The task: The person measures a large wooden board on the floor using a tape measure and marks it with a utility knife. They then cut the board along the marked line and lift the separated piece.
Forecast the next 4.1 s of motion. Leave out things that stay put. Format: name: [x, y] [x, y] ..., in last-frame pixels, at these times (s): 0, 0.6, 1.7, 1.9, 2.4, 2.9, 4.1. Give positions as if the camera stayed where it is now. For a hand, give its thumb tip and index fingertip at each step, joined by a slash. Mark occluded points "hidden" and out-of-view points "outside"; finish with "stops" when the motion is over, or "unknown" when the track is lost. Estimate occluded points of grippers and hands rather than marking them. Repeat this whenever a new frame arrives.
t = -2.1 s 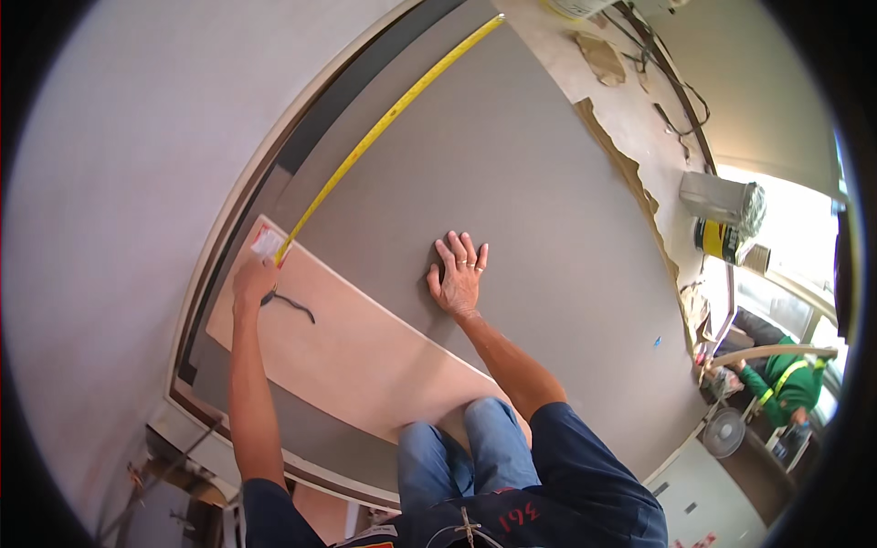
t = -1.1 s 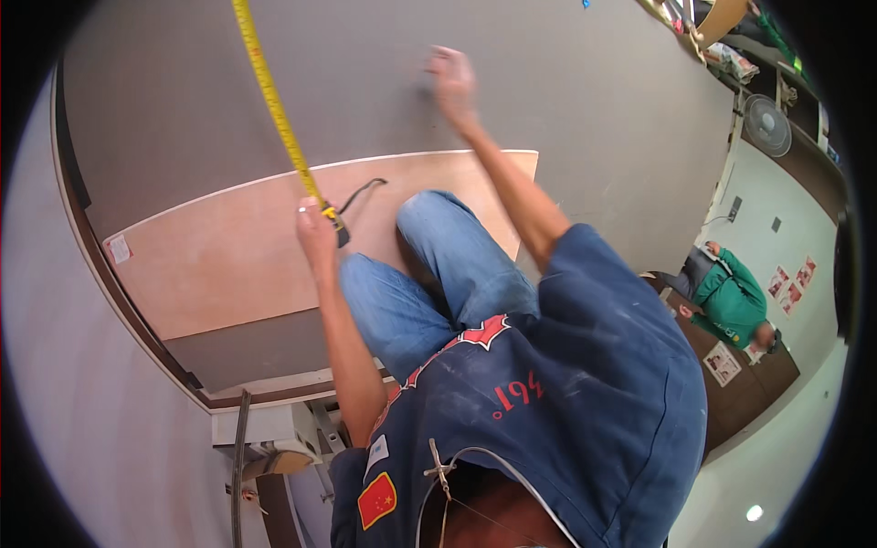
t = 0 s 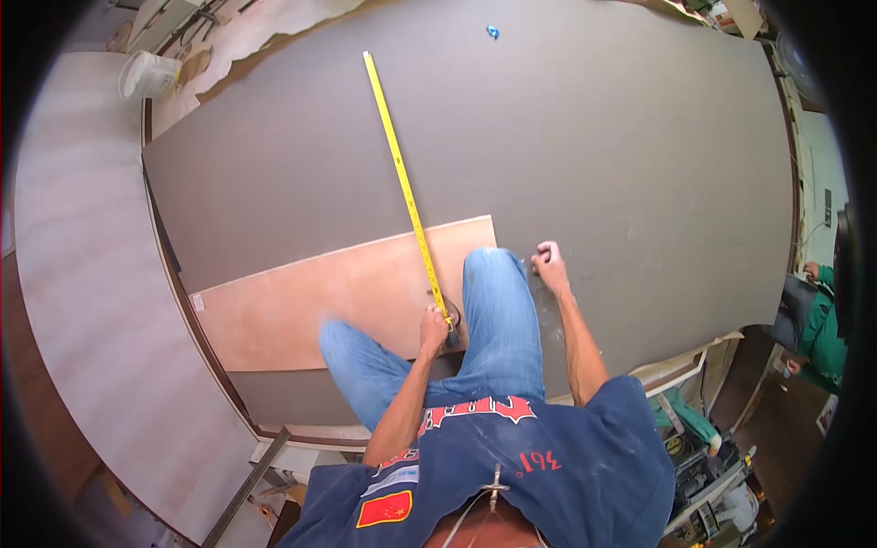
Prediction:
yellow tape measure: [449, 329] [448, 273] [454, 273] [455, 271] [442, 253] [290, 314] [224, 323]
left hand: [438, 308]/[442, 312] [434, 252]/[439, 257] [446, 255]/[449, 262] [447, 250]/[448, 258] [430, 235]/[431, 237] [280, 302]/[280, 302] [214, 312]/[219, 311]
right hand: [535, 256]/[540, 249] [540, 254]/[544, 250] [541, 248]/[547, 253] [542, 246]/[547, 251] [539, 230]/[543, 226] [320, 180]/[304, 166] [186, 216]/[180, 199]

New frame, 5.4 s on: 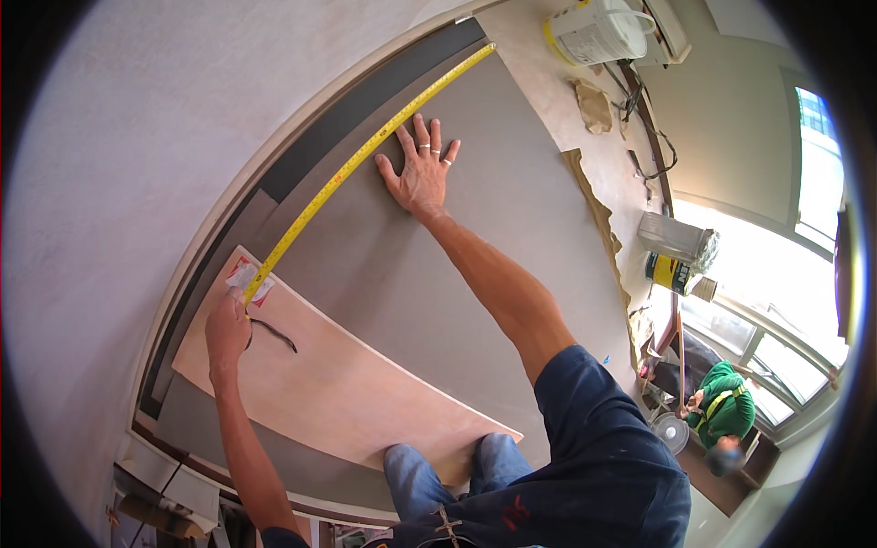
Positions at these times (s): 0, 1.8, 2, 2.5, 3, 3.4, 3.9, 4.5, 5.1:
yellow tape measure: [244, 329] [248, 330] [251, 331] [256, 323] [249, 324] [238, 330] [274, 341] [380, 468] hidden
left hand: [239, 298]/[238, 292] [243, 295]/[241, 294] [245, 300]/[242, 297] [248, 289]/[244, 296] [242, 291]/[242, 281] [242, 290]/[240, 294] [277, 318]/[272, 320] [384, 466]/[360, 458] [341, 433]/[319, 428]

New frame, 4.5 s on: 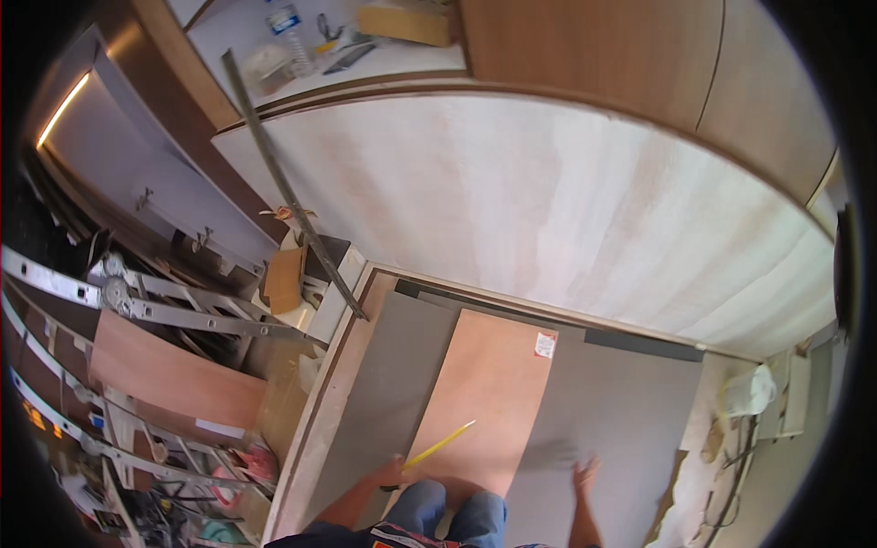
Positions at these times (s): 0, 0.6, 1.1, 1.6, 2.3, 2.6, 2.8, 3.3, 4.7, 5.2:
yellow tape measure: [392, 481] hidden hidden [385, 437] stops
left hand: [412, 479]/[403, 461] [414, 444]/[405, 428] [406, 427]/[402, 412] [536, 464]/[553, 438] [487, 442]/[501, 430] [512, 424]/[523, 416] [498, 427]/[512, 420] [503, 443]/[515, 441] outside outside
right hand: [574, 466]/[593, 453] [541, 493]/[559, 481] [501, 488]/[516, 475] [522, 441]/[509, 416] [515, 541]/[515, 540] [444, 532]/[440, 532] [475, 521]/[474, 522] outside outside outside

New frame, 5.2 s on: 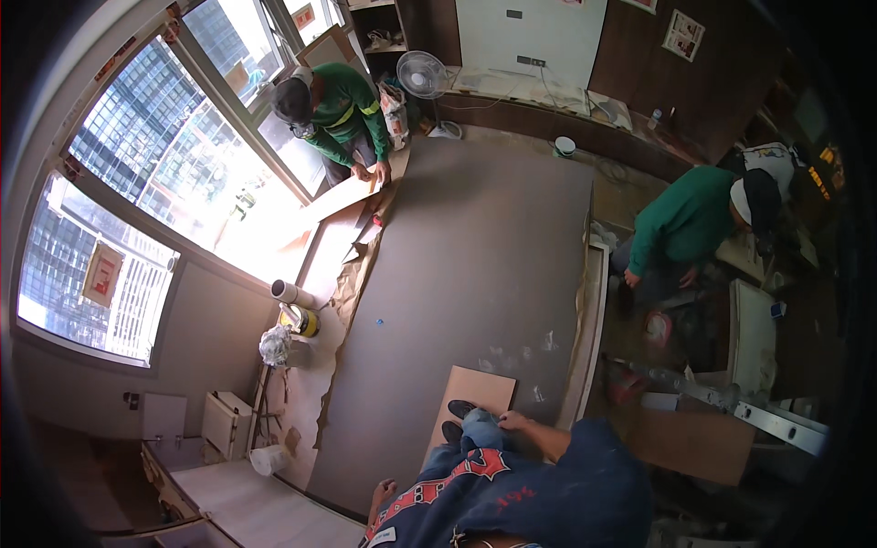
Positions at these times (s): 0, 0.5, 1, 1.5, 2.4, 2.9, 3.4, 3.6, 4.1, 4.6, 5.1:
left hand: [394, 481]/[392, 478] [391, 466]/[390, 461] [385, 439]/[386, 436] [404, 415]/[406, 410] [409, 424]/[409, 423] [419, 457]/[422, 454] [434, 475]/[438, 471] [441, 481]/[444, 477] [376, 475]/[374, 469] [464, 507]/[465, 502] [490, 484]/[492, 481]

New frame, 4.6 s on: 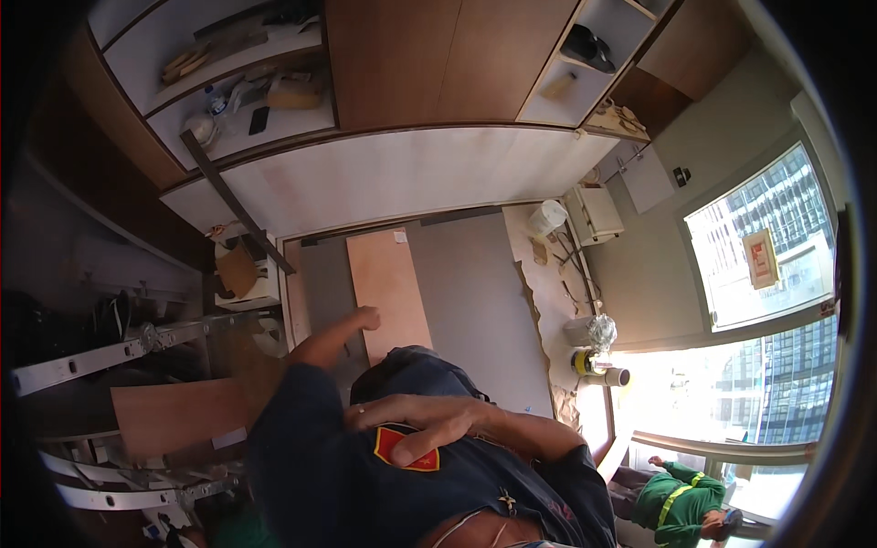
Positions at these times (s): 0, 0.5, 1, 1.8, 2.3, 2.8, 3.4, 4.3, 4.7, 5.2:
left hand: [379, 320]/[379, 321] [370, 356]/[369, 357] [404, 333]/[403, 328] [389, 335]/[385, 330] [401, 280]/[399, 279] [449, 280]/[445, 280] [556, 239]/[550, 239] [531, 241]/[524, 243] [553, 259]/[547, 263] [573, 241]/[568, 244]
right hand: [404, 461]/[362, 444] [424, 504]/[408, 483] [450, 545]/[424, 511] [493, 495]/[464, 454] [474, 365]/[434, 346] [589, 268]/[557, 262] [701, 215]/[686, 214] [629, 145]/[624, 144] [634, 135]/[630, 131] [623, 128]/[619, 116]

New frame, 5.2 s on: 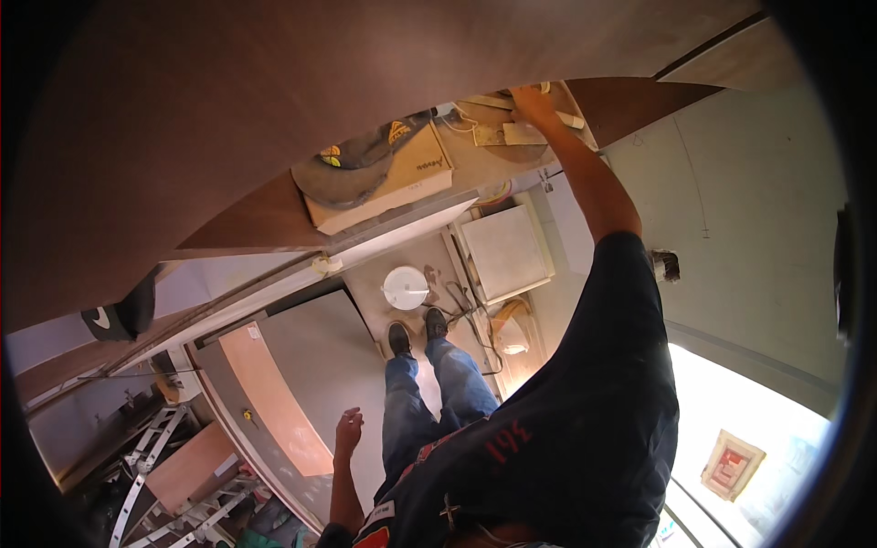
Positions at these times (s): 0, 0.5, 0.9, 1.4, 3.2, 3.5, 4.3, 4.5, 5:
utility knife: [491, 101] [502, 101] [495, 96] [504, 90] [386, 371] [338, 376] [345, 455] [352, 476] [381, 501]
left hand: [358, 415]/[358, 410] [362, 415]/[362, 410] [358, 408]/[359, 403] [361, 412]/[361, 407] [389, 457]/[391, 453] [424, 468]/[423, 461] [483, 457]/[483, 449] [497, 474]/[496, 466] [510, 461]/[509, 454]
right hand: [518, 106]/[507, 78] [519, 105]/[515, 89] [507, 99]/[504, 84] [519, 99]/[519, 86] [395, 366]/[399, 361] [367, 352]/[369, 345] [352, 441]/[350, 429] [356, 461]/[354, 454] [376, 493]/[368, 487]

